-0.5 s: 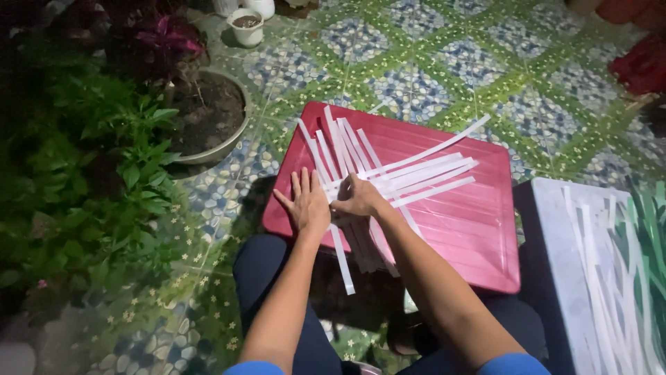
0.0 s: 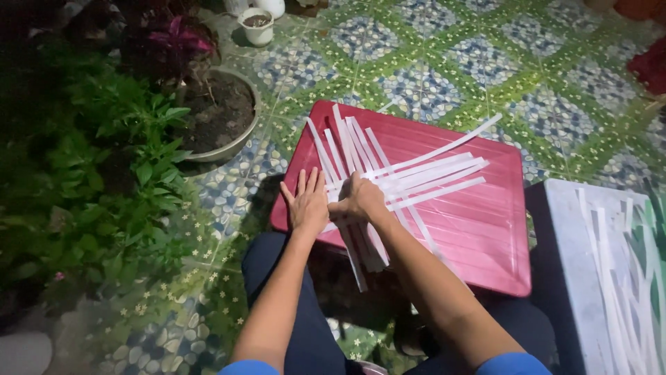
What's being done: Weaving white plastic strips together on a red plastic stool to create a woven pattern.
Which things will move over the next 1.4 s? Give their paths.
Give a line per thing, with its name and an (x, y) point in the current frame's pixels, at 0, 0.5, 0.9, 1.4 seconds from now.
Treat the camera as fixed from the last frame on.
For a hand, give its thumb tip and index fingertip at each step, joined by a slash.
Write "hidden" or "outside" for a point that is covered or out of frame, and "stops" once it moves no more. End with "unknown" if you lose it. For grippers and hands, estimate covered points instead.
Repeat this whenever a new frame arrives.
left hand: (323, 193)/(323, 174) (325, 192)/(324, 174) (333, 194)/(327, 174) (339, 189)/(328, 169)
right hand: (325, 212)/(353, 188) (329, 211)/(355, 187) (356, 211)/(357, 196) (356, 224)/(355, 207)

